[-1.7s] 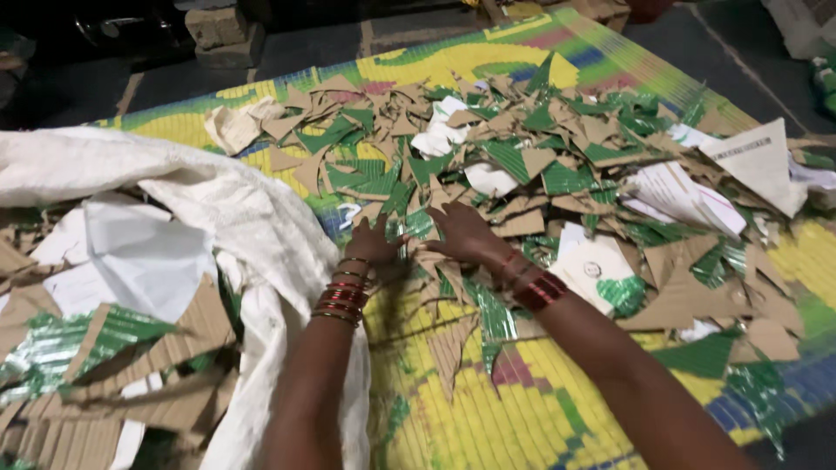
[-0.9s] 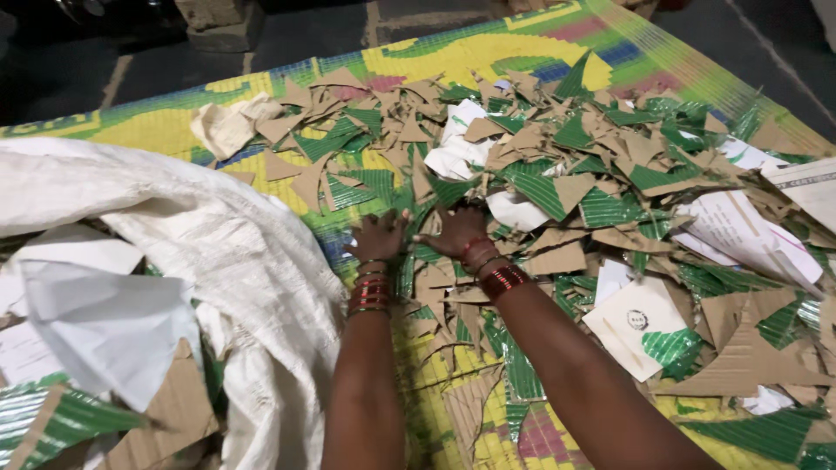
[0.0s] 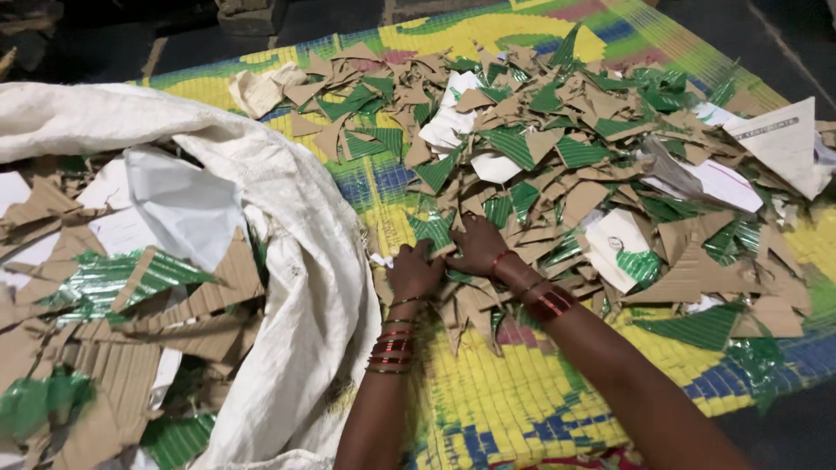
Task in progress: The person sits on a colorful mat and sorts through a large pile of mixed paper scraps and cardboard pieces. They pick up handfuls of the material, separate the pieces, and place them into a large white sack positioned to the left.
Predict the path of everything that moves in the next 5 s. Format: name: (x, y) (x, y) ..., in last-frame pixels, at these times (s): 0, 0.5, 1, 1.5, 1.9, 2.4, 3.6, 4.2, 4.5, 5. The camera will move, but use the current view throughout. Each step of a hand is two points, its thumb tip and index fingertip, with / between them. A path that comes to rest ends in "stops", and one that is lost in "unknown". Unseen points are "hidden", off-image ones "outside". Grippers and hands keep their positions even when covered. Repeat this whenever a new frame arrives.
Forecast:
bunch of brown and green cardboard scraps: (451, 261) (470, 290) (473, 290) (476, 312) (473, 309) (469, 292) (62, 316) stops
bunch of pointed cardboard scraps: hidden hidden hidden hidden hidden hidden (374, 335) (437, 299) (473, 297) (482, 306)
left hand: (442, 260)/(429, 242) (435, 272)/(412, 243) (460, 290)/(437, 246) (447, 339)/(438, 277) (450, 360)/(447, 271) (458, 313)/(458, 285) (87, 363)/outside (404, 268)/(382, 231) (451, 292)/(410, 248) (450, 293)/(430, 247)
right hand: (449, 262)/(453, 235) (516, 260)/(513, 237) (480, 277)/(498, 234) (509, 281)/(501, 259) (492, 346)/(493, 273) (482, 308)/(475, 272) (69, 342)/outside (478, 262)/(473, 238) (502, 276)/(508, 234) (527, 250)/(529, 245)

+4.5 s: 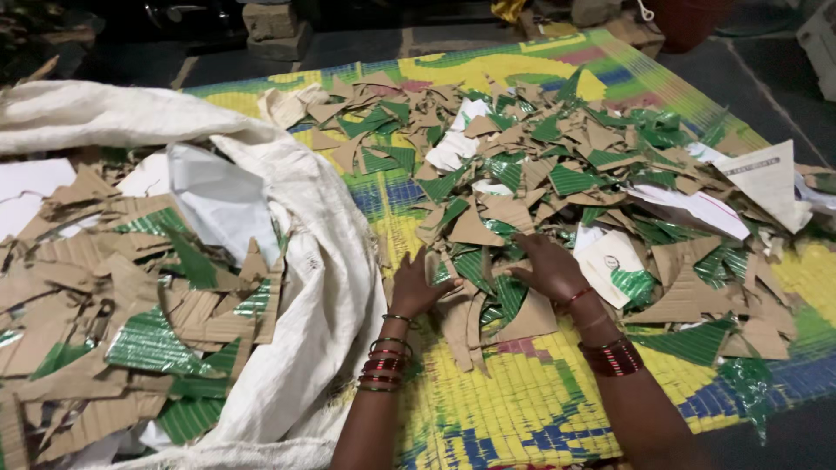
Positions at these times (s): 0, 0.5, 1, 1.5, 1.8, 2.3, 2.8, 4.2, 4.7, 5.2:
bunch of pointed cardboard scraps: (483, 287) (492, 294) (482, 305) (484, 309) (481, 303) (457, 266) (116, 248) (121, 269) stops
small bunch of brown and green cardboard scraps: hidden hidden hidden hidden hidden hidden hidden (481, 223) (469, 301) (469, 289)
left hand: (461, 286)/(423, 245) (462, 284)/(443, 243) (445, 305)/(415, 248) (478, 327)/(473, 261) (478, 329)/(472, 262) (456, 287)/(441, 233) (77, 253)/outside (481, 245)/(473, 209) (459, 310)/(441, 265) (461, 331)/(448, 264)
right hand: (510, 272)/(516, 234) (534, 246)/(535, 243) (502, 315)/(514, 271) (490, 316)/(506, 295) (477, 309)/(487, 287) (453, 264)/(454, 246) (122, 208)/(128, 161) (488, 247)/(494, 211) (486, 295)/(483, 294) (489, 259)/(495, 231)

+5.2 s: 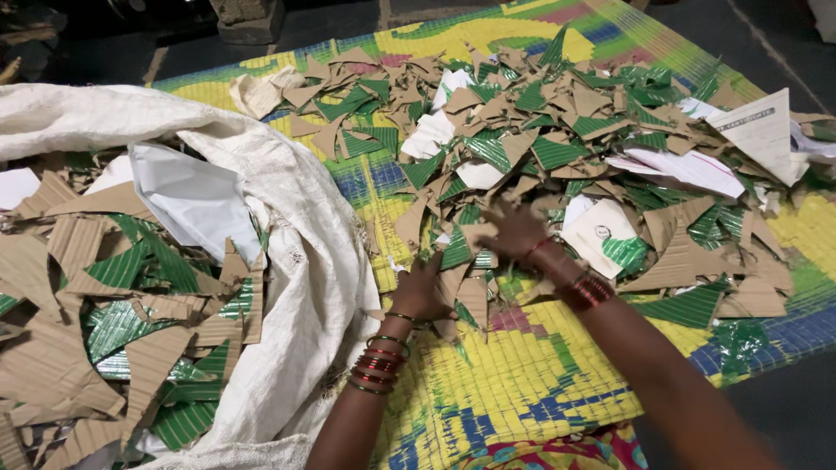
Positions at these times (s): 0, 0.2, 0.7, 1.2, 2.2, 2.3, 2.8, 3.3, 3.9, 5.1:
small bunch of brown and green cardboard scraps: (460, 274) (456, 279) (447, 301) (447, 303) (475, 324) (474, 324) (410, 283) (34, 266) (3, 296) hidden
left hand: (453, 317)/(437, 249) (448, 305)/(443, 256) (429, 345)/(398, 278) (432, 351)/(414, 280) (469, 353)/(448, 281) (470, 352)/(452, 284) (407, 305)/(378, 230) (8, 293)/outside (360, 308)/(349, 273) (610, 235)/(578, 194)
right hand: (478, 243)/(483, 213) (461, 310)/(450, 280) (510, 217)/(523, 192) (484, 286)/(487, 279) (482, 348)/(470, 278) (481, 345)/(471, 281) (407, 303)/(395, 227) (92, 249)/(26, 178) (499, 252)/(491, 218) (666, 223)/(686, 199)

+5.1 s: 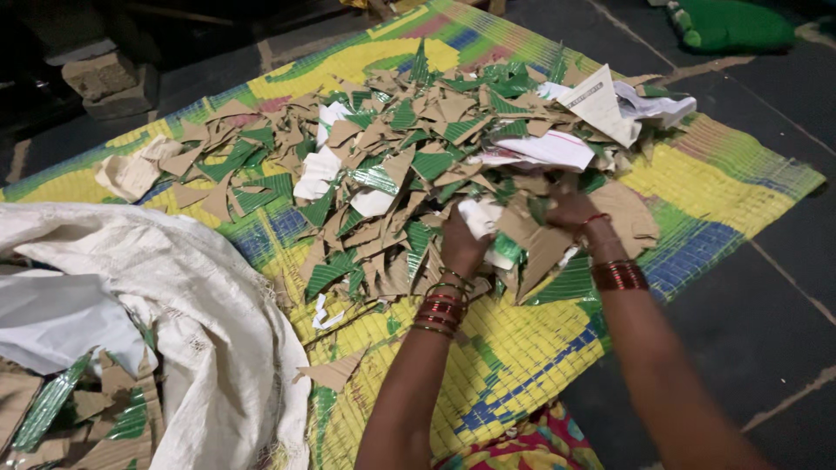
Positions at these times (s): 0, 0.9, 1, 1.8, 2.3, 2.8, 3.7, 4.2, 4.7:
bunch of scraps with fan-shaped cardboard: (529, 242) (407, 294) (413, 291) (399, 274) (370, 288) (350, 282) (304, 307) outside outside
left hand: (491, 236)/(455, 204) (339, 288)/(322, 270) (353, 286)/(338, 270) (386, 325)/(380, 290) (325, 324)/(306, 293) (340, 305)/(297, 282) (289, 315)/(241, 282) outside outside
right hand: (538, 211)/(550, 184) (541, 207)/(541, 186) (593, 190)/(618, 169) (422, 334)/(414, 285) (493, 405)/(471, 341) (386, 284)/(379, 273) (359, 329)/(326, 281) outside (145, 402)/(110, 382)

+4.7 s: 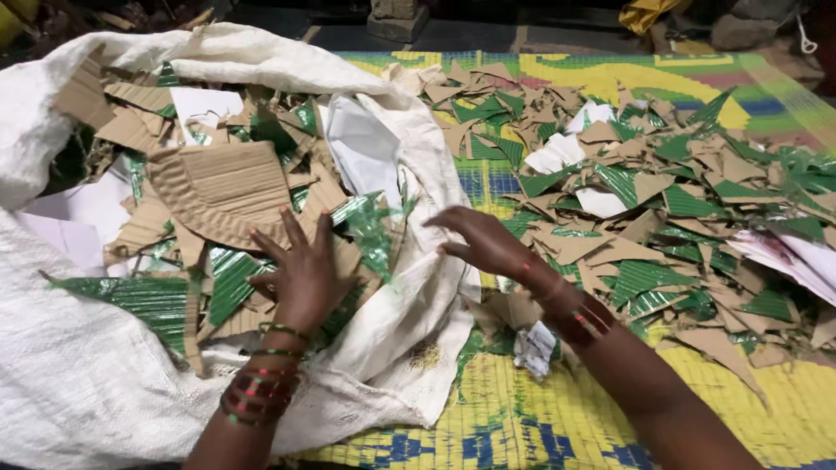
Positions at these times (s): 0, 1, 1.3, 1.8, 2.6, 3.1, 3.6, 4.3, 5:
bunch of scraps with fan-shaped cardboard: (222, 196) (174, 138) stops
bunch of cardboard scraps with crumpled paper: hidden (565, 289) (571, 294) (580, 292) (576, 313) (578, 319) (608, 311) (449, 123) (225, 208)
left hand: (362, 276)/(320, 206) (245, 207)/(239, 158) (529, 260)/(531, 208) (580, 298)/(581, 236) (563, 355)/(575, 280) (552, 353)/(572, 281) (601, 337)/(625, 278) (432, 157)/(455, 65) (305, 249)/(293, 199)
right hand: (438, 252)/(425, 224) (621, 276)/(614, 246) (629, 274)/(629, 247) (598, 300)/(612, 240) (602, 318)/(611, 267) (629, 334)/(632, 306) (622, 330)/(631, 289) (475, 140)/(474, 97) (522, 252)/(519, 217)

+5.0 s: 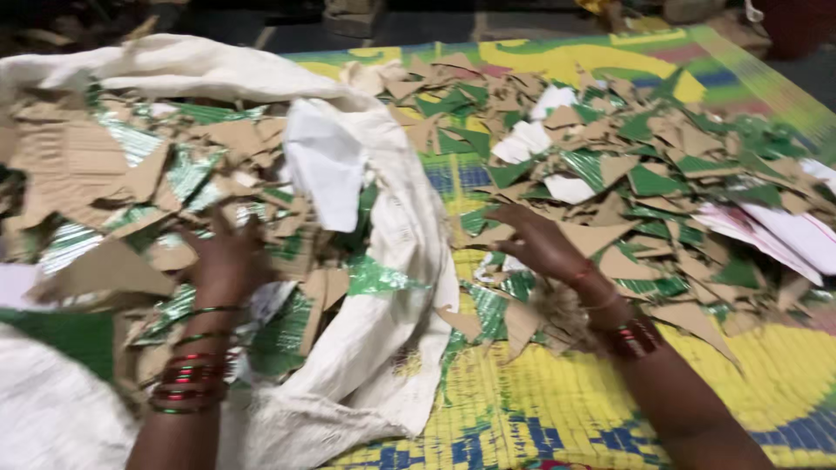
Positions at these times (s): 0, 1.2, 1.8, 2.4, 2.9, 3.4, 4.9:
bunch of cardboard scraps with crumpled paper: (183, 235) (231, 229) stops
loose bunch of cardboard offcuts: (575, 261) (583, 230) (586, 224) (597, 283) (555, 315) (595, 315) (596, 299)
left hand: (274, 267)/(255, 218) (544, 206)/(514, 190) (551, 242)/(558, 220) (554, 335)/(565, 301) (481, 373)/(481, 314) (522, 325)/(521, 286) (564, 294)/(551, 252)
right hand: (489, 246)/(483, 213) (600, 262)/(629, 224) (601, 274)/(612, 236) (663, 269)/(663, 249) (595, 330)/(583, 279) (693, 308)/(713, 271) (666, 310)/(640, 297)

